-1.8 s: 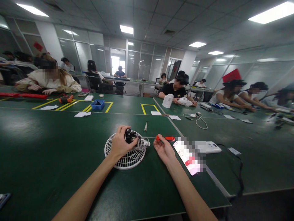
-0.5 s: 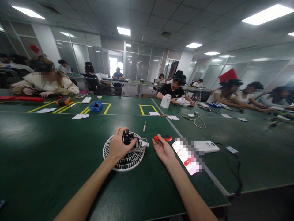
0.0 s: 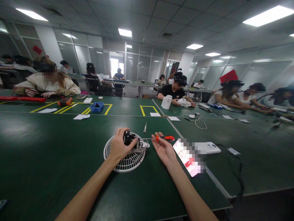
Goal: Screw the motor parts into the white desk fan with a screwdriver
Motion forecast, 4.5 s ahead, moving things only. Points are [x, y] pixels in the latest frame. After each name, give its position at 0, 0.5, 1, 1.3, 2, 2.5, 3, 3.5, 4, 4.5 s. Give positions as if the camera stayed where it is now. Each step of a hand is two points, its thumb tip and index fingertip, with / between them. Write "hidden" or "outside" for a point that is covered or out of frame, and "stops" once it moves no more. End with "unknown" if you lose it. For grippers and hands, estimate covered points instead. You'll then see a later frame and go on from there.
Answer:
orange and black screwdriver: [159, 138] [160, 138] [160, 139] [159, 139] [159, 138] [159, 138] [160, 138] [160, 140] [159, 146] [157, 146]
left hand: [135, 138]/[130, 130] [136, 139]/[130, 130] [136, 139]/[129, 130] [136, 138]/[129, 130] [136, 139]/[129, 130] [136, 139]/[129, 130] [136, 139]/[129, 130] [136, 139]/[130, 130] [136, 139]/[130, 130] [131, 142]/[127, 130]
right hand: [158, 138]/[161, 133] [158, 136]/[159, 132] [158, 135]/[160, 134] [158, 135]/[160, 135] [158, 139]/[162, 135] [160, 136]/[162, 134] [158, 135]/[161, 136] [158, 134]/[160, 139] [156, 137]/[157, 141] [153, 144]/[157, 136]

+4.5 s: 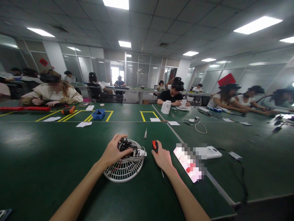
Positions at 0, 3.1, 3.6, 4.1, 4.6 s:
white fan grille with motor: [124, 160] [22, 166] [22, 166] [22, 166] [20, 167]
left hand: [131, 149]/[127, 137] [71, 145]/[72, 144] [136, 170]/[138, 157] [97, 159]/[95, 159] [41, 150]/[28, 141]
right hand: [154, 150]/[157, 141] [152, 153]/[156, 143] [153, 154]/[152, 144] [145, 153]/[142, 146] [128, 167]/[128, 157]

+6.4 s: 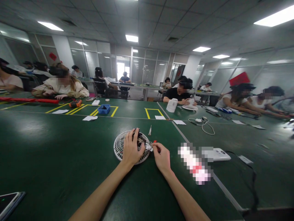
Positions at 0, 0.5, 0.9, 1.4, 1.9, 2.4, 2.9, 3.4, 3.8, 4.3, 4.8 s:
left hand: [142, 143]/[138, 129] [143, 150]/[147, 141] [142, 152]/[141, 153] [140, 153]/[141, 151] [139, 153]/[142, 152] [139, 155]/[142, 155] [140, 155]/[142, 155] [138, 154]/[140, 155] stops
right hand: [154, 145]/[150, 145] [158, 146]/[153, 142] [150, 154]/[145, 147] [148, 154]/[145, 145] [146, 155]/[143, 145] [145, 156]/[140, 146] [143, 160]/[139, 146] [152, 153]/[149, 143] [158, 150]/[160, 140] [156, 148]/[160, 142] [160, 142]/[162, 138]

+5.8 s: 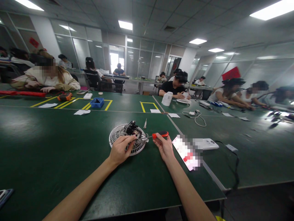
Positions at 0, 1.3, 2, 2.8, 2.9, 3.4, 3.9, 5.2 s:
right hand: [155, 133]/[162, 134] [159, 133]/[165, 134] [158, 133]/[165, 131] [159, 134]/[167, 129] [159, 133]/[166, 129] [158, 132]/[167, 129] [158, 134]/[165, 130] [160, 135]/[164, 132]

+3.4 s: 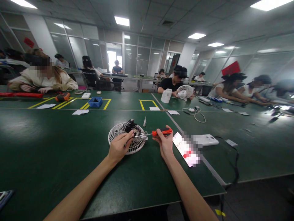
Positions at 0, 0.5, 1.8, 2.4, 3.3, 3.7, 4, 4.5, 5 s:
left hand: [132, 139]/[134, 130] [131, 139]/[134, 130] [134, 142]/[137, 133] [130, 134]/[123, 123] [126, 133]/[124, 127] stops
right hand: [157, 129]/[166, 126] [157, 132]/[165, 128] [160, 133]/[163, 130] [163, 130]/[170, 132] [162, 128]/[167, 131] [164, 130]/[166, 130] [162, 128]/[165, 131] stops

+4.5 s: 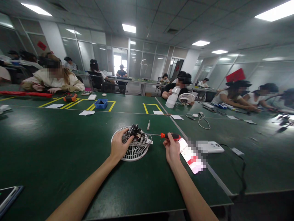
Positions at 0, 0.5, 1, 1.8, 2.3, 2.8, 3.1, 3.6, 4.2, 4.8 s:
left hand: [132, 136]/[129, 130] [132, 136]/[129, 129] [131, 136]/[128, 129] [132, 136]/[129, 130] [131, 136]/[128, 130] [132, 136]/[128, 130] [131, 136]/[128, 130] [132, 136]/[128, 130] [136, 135]/[128, 133] [137, 132]/[131, 128]

